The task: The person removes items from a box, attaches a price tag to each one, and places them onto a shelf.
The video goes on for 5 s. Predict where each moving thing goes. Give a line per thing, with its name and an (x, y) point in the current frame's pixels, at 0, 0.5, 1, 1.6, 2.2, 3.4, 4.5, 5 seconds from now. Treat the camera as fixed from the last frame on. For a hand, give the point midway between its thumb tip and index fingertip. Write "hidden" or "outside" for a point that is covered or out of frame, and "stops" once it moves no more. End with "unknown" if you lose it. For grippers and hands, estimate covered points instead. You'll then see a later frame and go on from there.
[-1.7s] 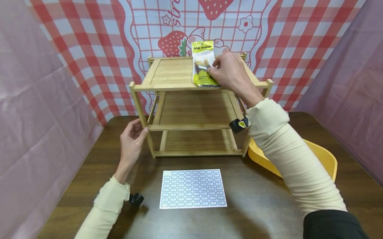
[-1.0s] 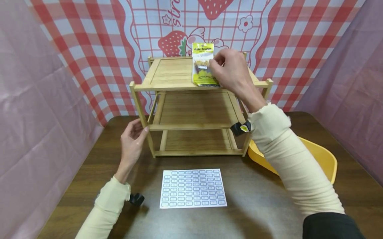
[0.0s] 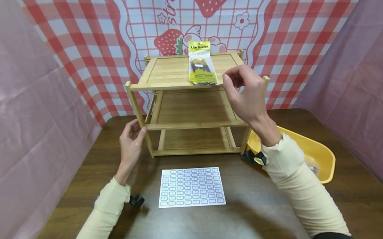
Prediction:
left hand: (148, 124) (147, 125) (146, 131) (163, 138) (183, 143) (218, 143) (239, 146) (245, 147)
right hand: (229, 77) (233, 100) (237, 111) (248, 120) (259, 128) (274, 131) (278, 130) (278, 130)

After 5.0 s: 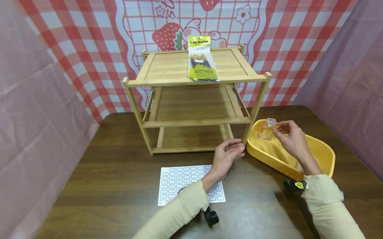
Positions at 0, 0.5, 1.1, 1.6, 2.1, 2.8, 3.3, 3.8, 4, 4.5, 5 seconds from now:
left hand: (245, 144) (248, 144) (252, 145) stops

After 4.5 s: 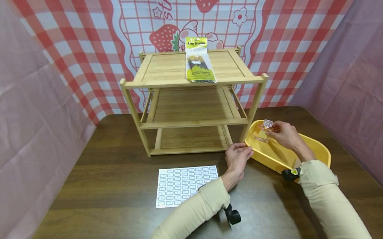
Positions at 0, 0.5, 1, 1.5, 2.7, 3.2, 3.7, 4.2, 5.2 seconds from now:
small glass perfume bottle: (264, 131) (265, 132) (271, 131) (276, 129) (239, 155) (232, 159) stops
left hand: (253, 146) (253, 146) (252, 147) (245, 147) (205, 147) (193, 150) (180, 150) (177, 151) (173, 153)
right hand: (271, 131) (272, 131) (278, 129) (284, 130) (245, 154) (239, 156) (237, 156) (238, 156) (243, 151)

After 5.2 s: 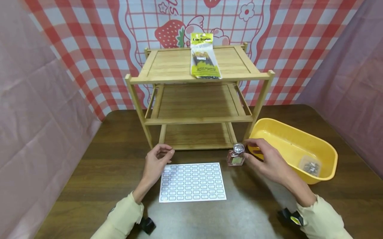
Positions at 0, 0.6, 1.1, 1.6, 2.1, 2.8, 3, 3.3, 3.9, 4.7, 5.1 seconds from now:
left hand: (176, 150) (174, 158) (172, 163) (171, 166) (170, 168) (169, 168) (170, 168) (169, 168) (169, 168) (168, 163) (166, 159)
right hand: (247, 149) (229, 164) (218, 169) (215, 166) (217, 168) (217, 168) (217, 168) (216, 167) (217, 169) (215, 163) (216, 160)

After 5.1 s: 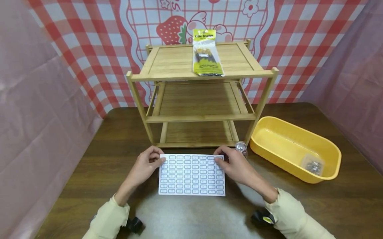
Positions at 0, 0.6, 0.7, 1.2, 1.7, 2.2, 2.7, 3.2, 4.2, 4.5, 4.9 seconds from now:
small blue-bordered price sticker: (172, 157) (172, 154) (173, 153) (175, 152) (179, 153) (182, 154) (183, 156) stops
left hand: (168, 157) (172, 156) (172, 155) (175, 153) (179, 154) (182, 155) (184, 156) stops
right hand: (218, 158) (223, 154) (225, 152) (223, 143) (196, 157) (192, 157) stops

